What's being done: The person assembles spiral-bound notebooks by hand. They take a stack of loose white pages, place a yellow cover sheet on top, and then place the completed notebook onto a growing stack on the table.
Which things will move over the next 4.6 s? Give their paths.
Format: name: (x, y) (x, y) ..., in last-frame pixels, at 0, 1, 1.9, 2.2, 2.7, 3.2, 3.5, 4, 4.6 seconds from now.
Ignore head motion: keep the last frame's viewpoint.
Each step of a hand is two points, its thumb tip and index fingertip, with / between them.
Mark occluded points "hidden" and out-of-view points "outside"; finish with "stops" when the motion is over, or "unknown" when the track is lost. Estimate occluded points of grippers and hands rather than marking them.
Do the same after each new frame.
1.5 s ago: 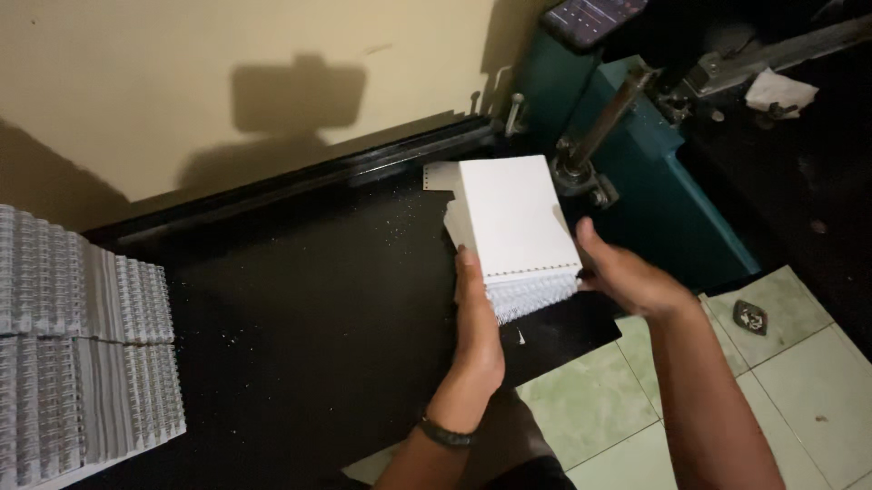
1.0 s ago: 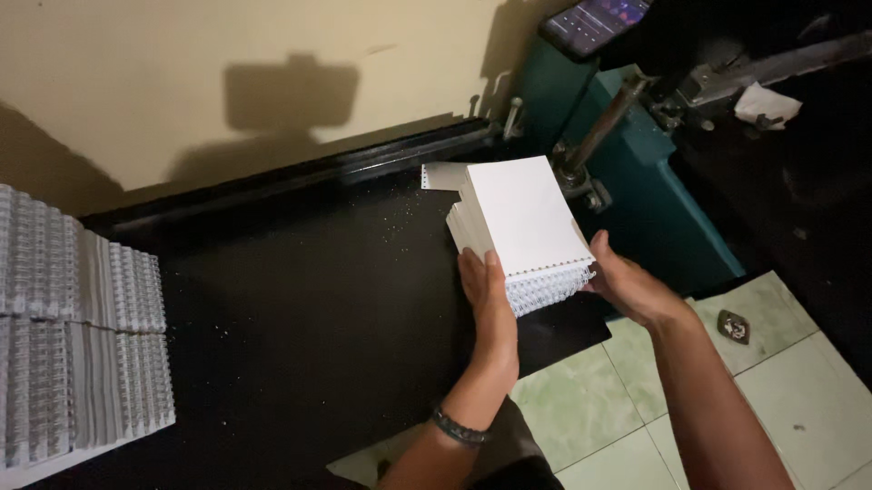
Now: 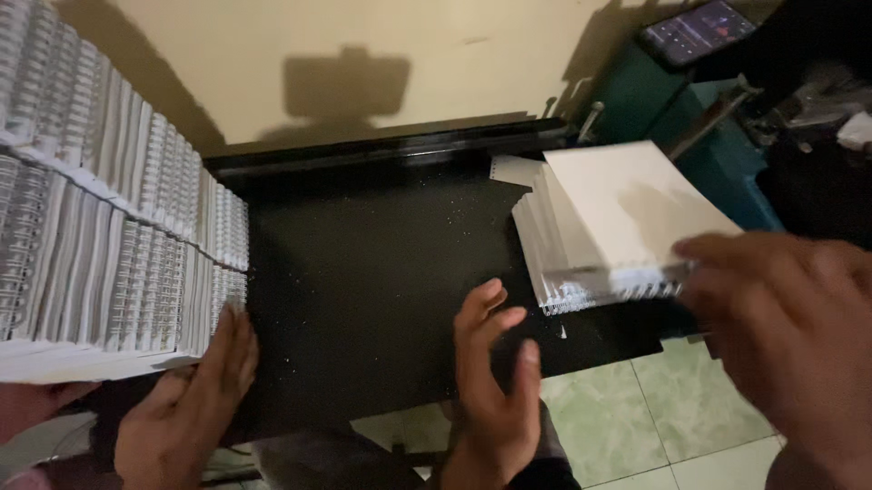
spiral notebook with yellow cover and white pages: (640, 218) (484, 343) (482, 323) (429, 295) (418, 296) (409, 218) (409, 199) stops
left hand: (526, 345)/(520, 311) (470, 346)/(471, 332) (454, 352)/(449, 328) (401, 327)/(384, 295) (421, 365)/(370, 311) (412, 269)/(375, 220) (410, 248)/(371, 200) (409, 259)/(371, 206) (411, 250)/(373, 201)
right hand: (689, 284)/(674, 273) (513, 344)/(491, 319) (508, 298)/(489, 264) (440, 235)/(434, 223) (461, 338)/(471, 293) (435, 267)/(453, 220) (429, 252)/(450, 207) (431, 256)/(451, 214) (430, 248)/(453, 208)

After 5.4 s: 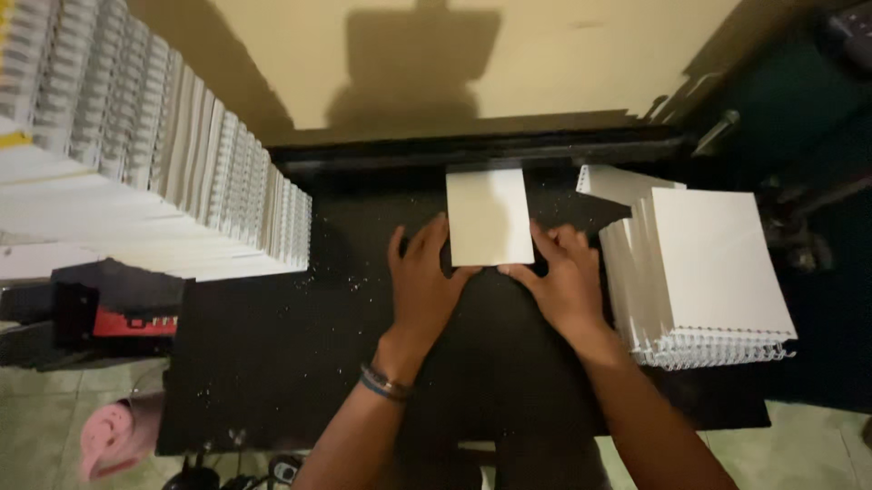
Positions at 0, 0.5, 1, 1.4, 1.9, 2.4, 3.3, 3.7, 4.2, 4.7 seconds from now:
spiral notebook with yellow cover and white pages: (489, 216) (490, 217) (491, 218) (489, 220) (492, 218) (490, 217) (489, 218) (482, 291) (510, 369) (510, 371)
left hand: (479, 266)/(444, 214) (478, 268)/(442, 215) (480, 268)/(444, 215) (481, 270)/(446, 216) (480, 269)/(446, 216) (480, 269)/(446, 215) (480, 267)/(446, 217) (468, 269)/(430, 248) (471, 379)/(470, 359) (474, 386)/(469, 368)
right hand: (504, 267)/(527, 219) (504, 267)/(530, 224) (506, 269)/(531, 225) (504, 269)/(529, 223) (504, 268)/(530, 222) (504, 268)/(529, 221) (506, 267)/(529, 220) (516, 262)/(528, 250) (548, 369)/(535, 345) (544, 375)/(542, 337)

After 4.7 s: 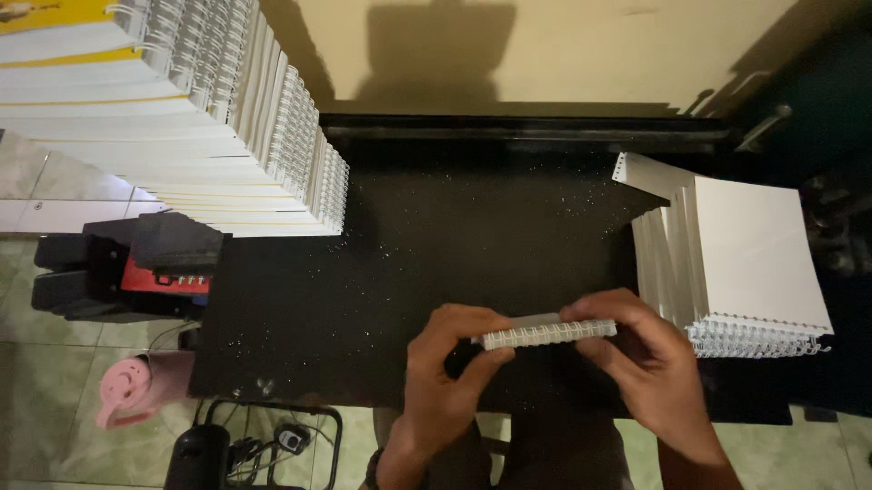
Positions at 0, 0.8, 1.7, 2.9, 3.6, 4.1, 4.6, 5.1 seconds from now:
spiral notebook with yellow cover and white pages: (548, 331) (540, 350) (498, 340) (557, 373) (559, 359) (559, 352) (367, 325) (292, 319)
left hand: (509, 344)/(505, 326) (529, 397)/(526, 358) (451, 396)/(435, 344) (525, 375)/(512, 361) (518, 369)/(516, 355) (484, 381)/(482, 340) (314, 389)/(287, 358) (259, 378)/(211, 359)
right hand: (575, 343)/(577, 305) (527, 420)/(565, 304) (751, 404)/(758, 409) (612, 380)/(617, 364) (596, 365)/(593, 339) (585, 357)/(588, 317) (422, 299)/(416, 279) (332, 364)/(344, 309)

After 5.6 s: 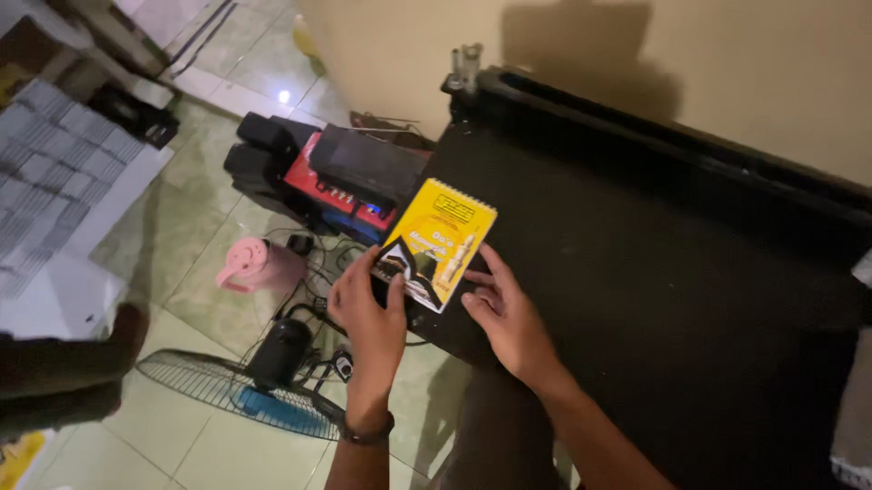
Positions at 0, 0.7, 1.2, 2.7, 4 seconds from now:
white spiral notebook: hidden outside outside (745, 463) (756, 460)
left hand: (401, 278)/(378, 252) (657, 434)/(678, 412) (700, 471)/(729, 455) outside/(744, 428) outside/(740, 410)
right hand: (469, 299)/(489, 252) outside outside outside/(843, 489) outside

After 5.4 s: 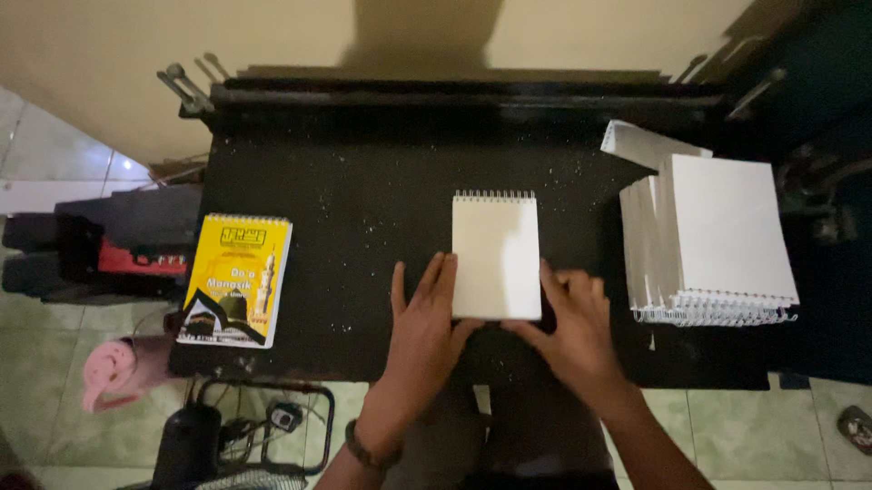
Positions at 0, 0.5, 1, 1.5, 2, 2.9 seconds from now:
white spiral notebook: (496, 256) (508, 159) stops
left hand: (477, 315)/(452, 251) (496, 215)/(462, 155) (491, 212)/(457, 153) (499, 210)/(463, 147) (502, 209)/(468, 152) (498, 211)/(463, 157)
right hand: (506, 323)/(538, 256) (517, 223)/(549, 175) (519, 215)/(547, 172) stops

